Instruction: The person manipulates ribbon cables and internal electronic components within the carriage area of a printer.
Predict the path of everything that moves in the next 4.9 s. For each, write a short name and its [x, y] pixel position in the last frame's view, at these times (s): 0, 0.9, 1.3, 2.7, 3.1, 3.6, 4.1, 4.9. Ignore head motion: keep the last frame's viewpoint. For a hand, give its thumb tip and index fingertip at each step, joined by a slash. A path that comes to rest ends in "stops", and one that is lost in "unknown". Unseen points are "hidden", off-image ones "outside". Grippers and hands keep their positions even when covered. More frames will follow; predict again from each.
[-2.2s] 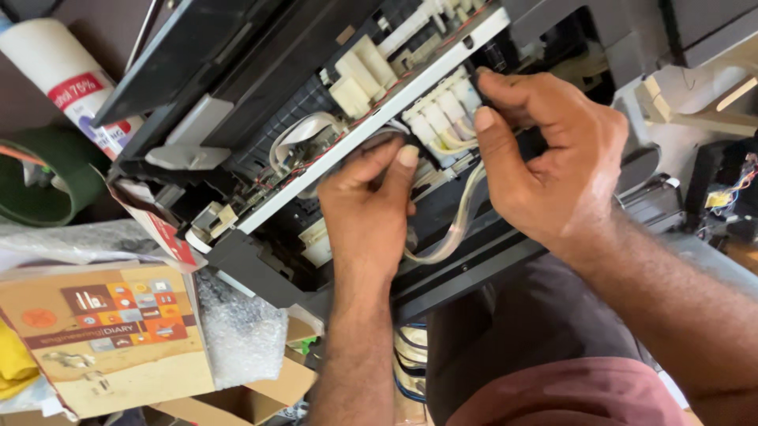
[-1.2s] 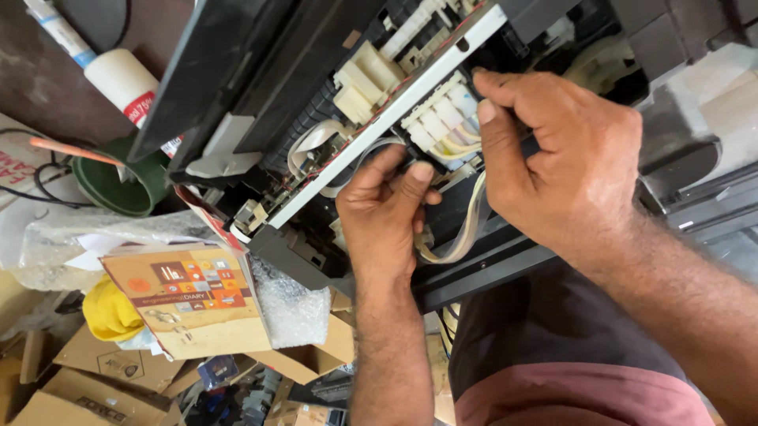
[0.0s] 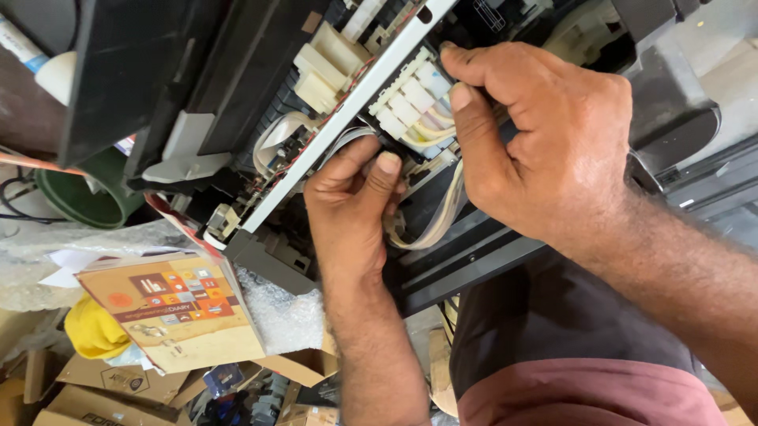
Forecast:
print head carriage with white ink dampers: [417, 104] [411, 105] [373, 130] [329, 205] [319, 206] [340, 171] [329, 163] [330, 155]
left hand: [391, 157]/[381, 138] [379, 172]/[382, 144] [342, 207]/[323, 154] [328, 263]/[309, 203] [323, 272]/[299, 212] [352, 230]/[323, 161] [352, 224]/[338, 163] [323, 231]/[315, 179]
right hand: [474, 83]/[463, 69] [459, 80]/[449, 70] [442, 105]/[430, 89] [375, 187]/[339, 150] [396, 192]/[338, 167] [399, 192]/[345, 159] [386, 192]/[332, 147] [401, 162]/[353, 100]

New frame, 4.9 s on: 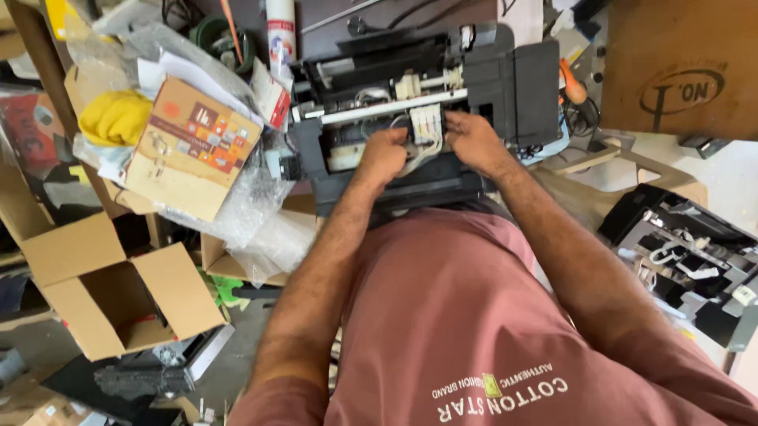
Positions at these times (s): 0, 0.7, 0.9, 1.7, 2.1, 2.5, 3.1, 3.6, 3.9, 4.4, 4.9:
print head carriage with white ink dampers: [425, 124] [430, 107] [438, 92] [444, 102] [400, 110] [386, 111] [452, 94] [376, 113] [364, 117] [448, 104] [489, 104]
left hand: [401, 151]/[411, 130] [297, 316]/[300, 314] [315, 341]/[318, 332] [310, 333]/[316, 334] [327, 349]/[327, 337] [311, 340]/[309, 332] [329, 359]/[328, 349] [324, 327]/[323, 321] [335, 264]/[327, 231] [361, 230]/[355, 193] [367, 228]/[361, 193]
right hand: [448, 139]/[440, 114] [391, 133]/[438, 89] [400, 123]/[443, 88] [410, 136]/[446, 113] [371, 150]/[411, 129] [368, 151]/[406, 129] [415, 128]/[452, 106] [343, 147]/[381, 124] [345, 150]/[381, 121] [429, 133]/[468, 114] [451, 125]/[488, 118]

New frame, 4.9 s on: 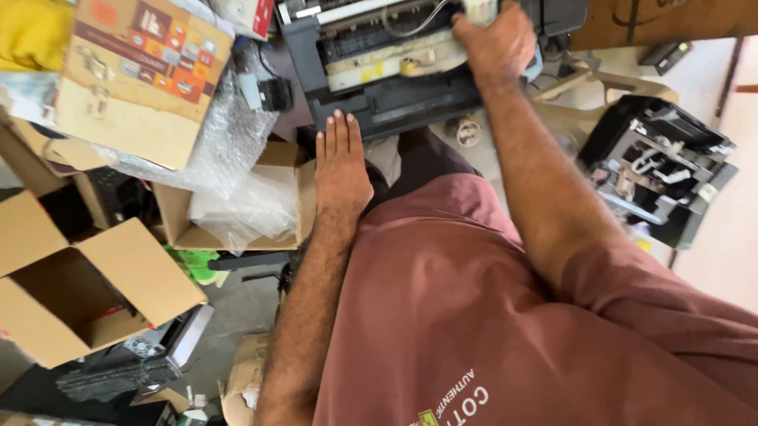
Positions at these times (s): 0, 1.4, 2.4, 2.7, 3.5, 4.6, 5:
print head carriage with white ink dampers: [480, 11] [407, 19] [399, 37] stops
left hand: [356, 164]/[347, 116] [347, 166]/[328, 115] [287, 271]/[266, 270] [322, 306]/[317, 313] [449, 81]/[429, 76] [446, 74]/[428, 75] [437, 74]/[422, 74]
right hand: [454, 21]/[497, 12] [389, 34]/[437, 14] [473, 50]/[492, 28] [530, 84]/[533, 73] [500, 84]/[504, 61] [505, 92]/[508, 76] [451, 77]/[452, 66]

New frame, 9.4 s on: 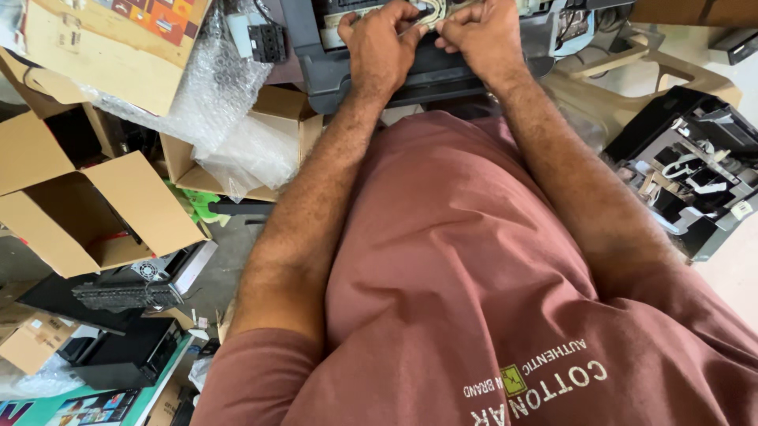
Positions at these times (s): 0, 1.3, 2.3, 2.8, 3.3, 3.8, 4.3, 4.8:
translucent ink tube bundle: [429, 19] [430, 19] [422, 27] [432, 19] [426, 22] [418, 24] [411, 29] [407, 28]
left hand: [424, 27]/[415, 17] [428, 23]/[418, 14] [424, 31]/[408, 26] [424, 25]/[415, 19] [425, 24]/[414, 13] [406, 24]/[398, 17] [390, 70]/[382, 54] [293, 189]/[287, 184]
right hand: [440, 23]/[445, 26] [441, 20]/[441, 22] [439, 26]/[439, 33] [440, 23]/[455, 2] [440, 24]/outside [442, 21]/outside [455, 14]/outside [438, 57]/[431, 22]

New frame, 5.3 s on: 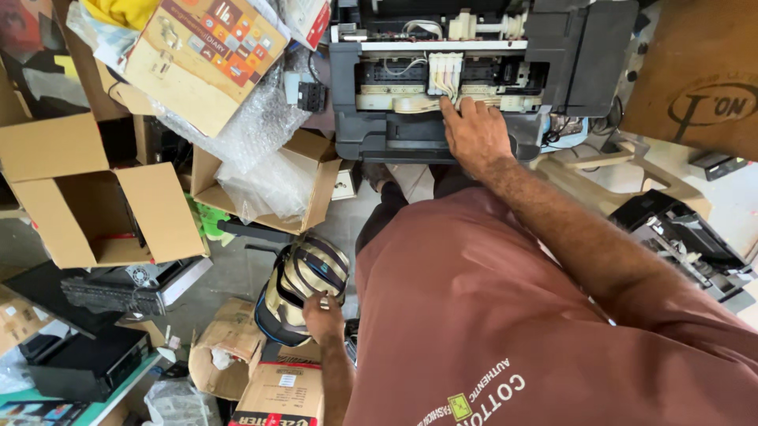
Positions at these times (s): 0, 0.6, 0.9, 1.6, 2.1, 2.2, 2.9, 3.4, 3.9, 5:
left hand: [330, 293]/[324, 292] [360, 307]/[358, 310] [360, 307]/[360, 308] [348, 299]/[345, 299] [373, 253]/[344, 232] [358, 215]/[306, 189] [343, 272]/[340, 272] [324, 236]/[321, 244] [320, 187]/[315, 183] [310, 208]/[300, 204]
right hand: [450, 127]/[445, 99] [431, 120]/[432, 102] [430, 112]/[430, 98] [454, 148]/[461, 131] [320, 131]/[295, 135] [299, 161]/[248, 187] [573, 142]/[522, 98] [578, 171]/[613, 126] [750, 223]/[692, 163] [543, 208]/[549, 204]

